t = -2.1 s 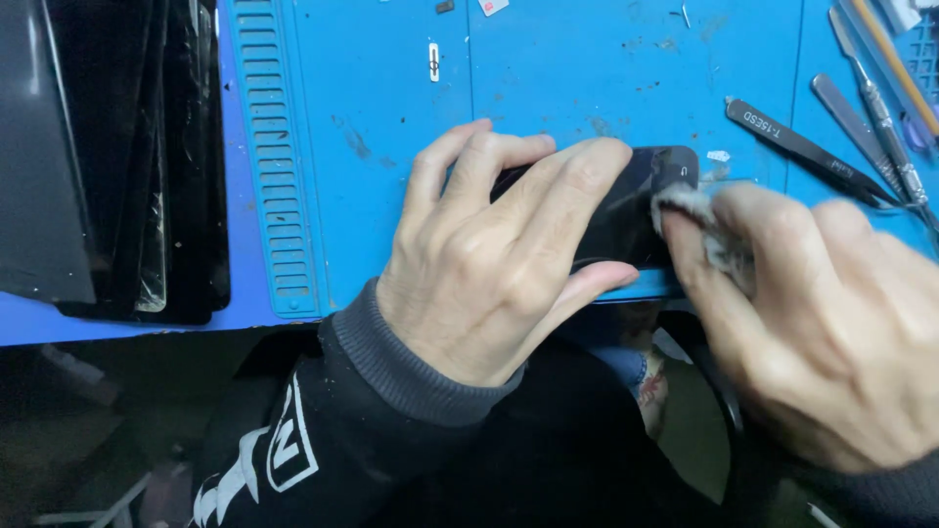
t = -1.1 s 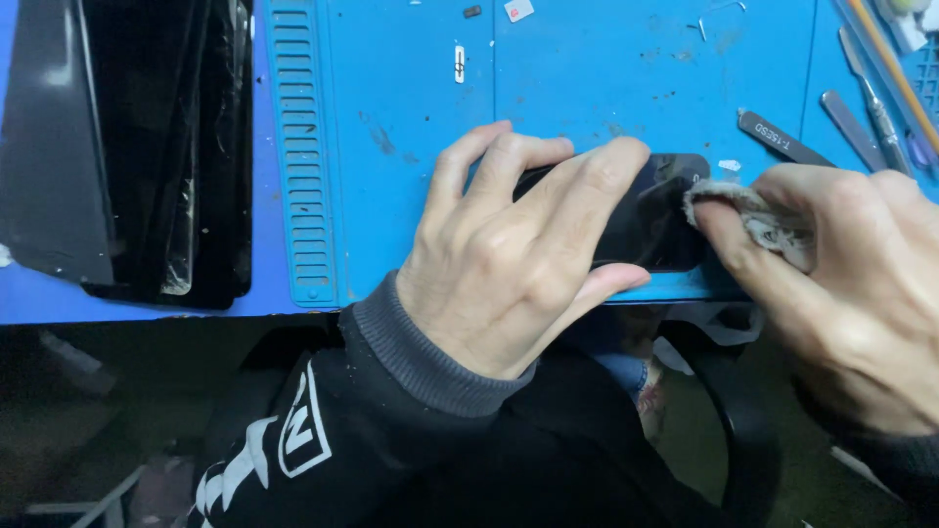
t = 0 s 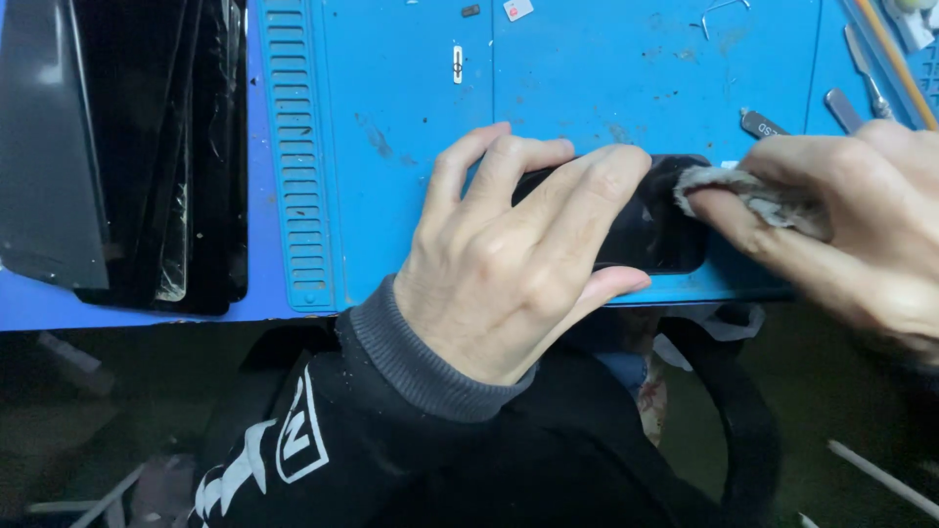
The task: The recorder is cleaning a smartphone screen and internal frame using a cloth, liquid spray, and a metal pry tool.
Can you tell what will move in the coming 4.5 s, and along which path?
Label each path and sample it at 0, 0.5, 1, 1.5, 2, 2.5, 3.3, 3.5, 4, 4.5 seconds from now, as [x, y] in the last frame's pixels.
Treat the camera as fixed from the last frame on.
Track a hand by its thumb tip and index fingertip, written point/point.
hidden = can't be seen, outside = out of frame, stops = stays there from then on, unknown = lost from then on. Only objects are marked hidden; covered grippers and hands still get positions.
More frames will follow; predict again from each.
crumpled grey-white cloth: [750, 194] [720, 180] [728, 173] [701, 184] [694, 178] [712, 185] [694, 179] [718, 184] [712, 194] [705, 187]
left hand: [637, 288]/[642, 152] [637, 287]/[630, 180] [637, 292]/[624, 220] [614, 284]/[631, 251] [622, 276]/[635, 245] [616, 281]/[642, 245] [620, 284]/[639, 248] [619, 286]/[640, 249] [616, 286]/[636, 248] [611, 296]/[634, 251]
right hand: [744, 229]/[717, 187] [750, 225]/[681, 184] [744, 218]/[690, 176] [729, 223]/[667, 181] [710, 210]/[660, 182] [727, 218]/[672, 185] [704, 211]/[679, 185] [703, 202]/[675, 180] [722, 212]/[665, 196] [693, 226]/[627, 187]

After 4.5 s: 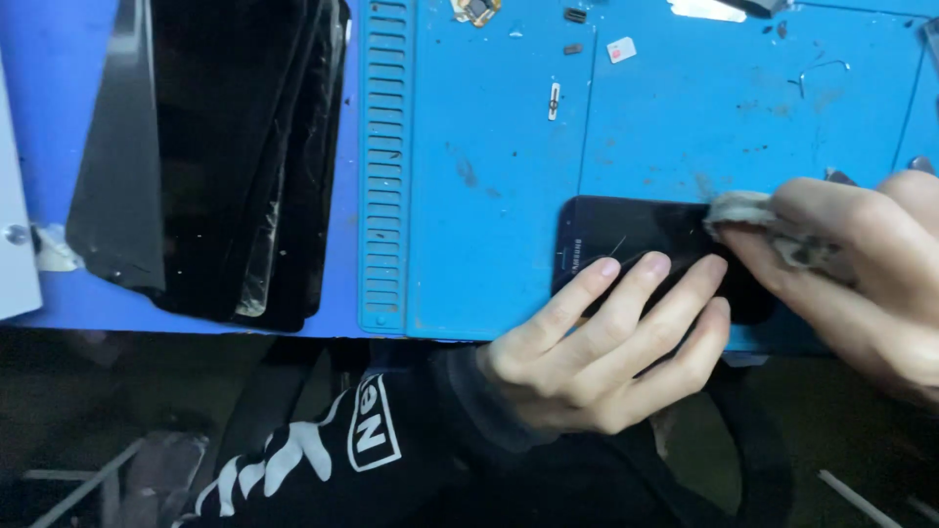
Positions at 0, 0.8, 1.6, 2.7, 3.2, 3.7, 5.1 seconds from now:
crumpled grey-white cloth: [779, 230] [754, 225] [707, 224] [781, 215] [787, 213] [774, 216] [795, 231]
right hand: [756, 267]/[695, 221] [734, 278]/[669, 221] [791, 287]/[727, 224] [792, 263]/[746, 235] [835, 276]/[721, 223] [770, 250]/[791, 249] [775, 249]/[760, 233]

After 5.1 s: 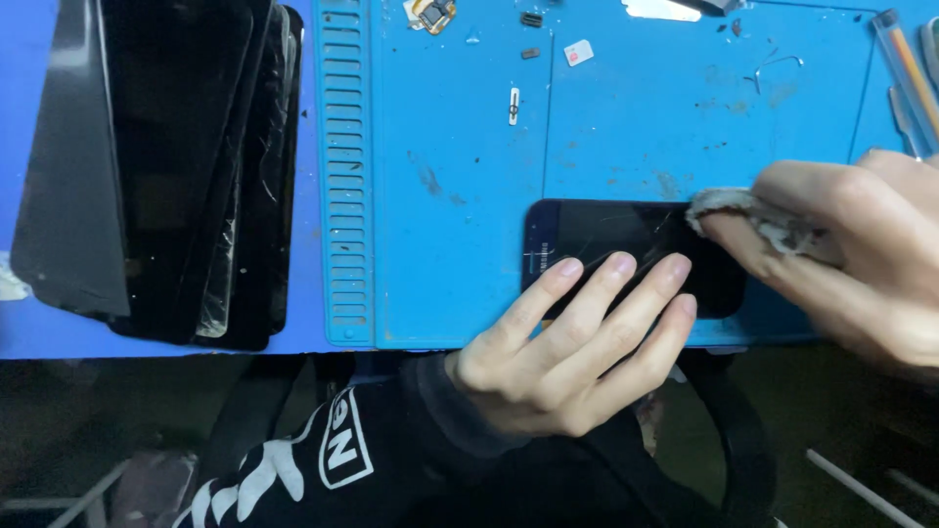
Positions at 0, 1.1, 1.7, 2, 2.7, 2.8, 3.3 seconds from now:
crumpled grey-white cloth: [761, 219] [772, 233] [735, 230] [743, 224] [724, 230] [771, 232] [768, 233]
right hand: [745, 238]/[729, 222] [743, 248]/[730, 236] [735, 253]/[716, 233] [735, 249]/[697, 230] [739, 250]/[704, 232] [743, 253]/[716, 237] [745, 253]/[717, 232]

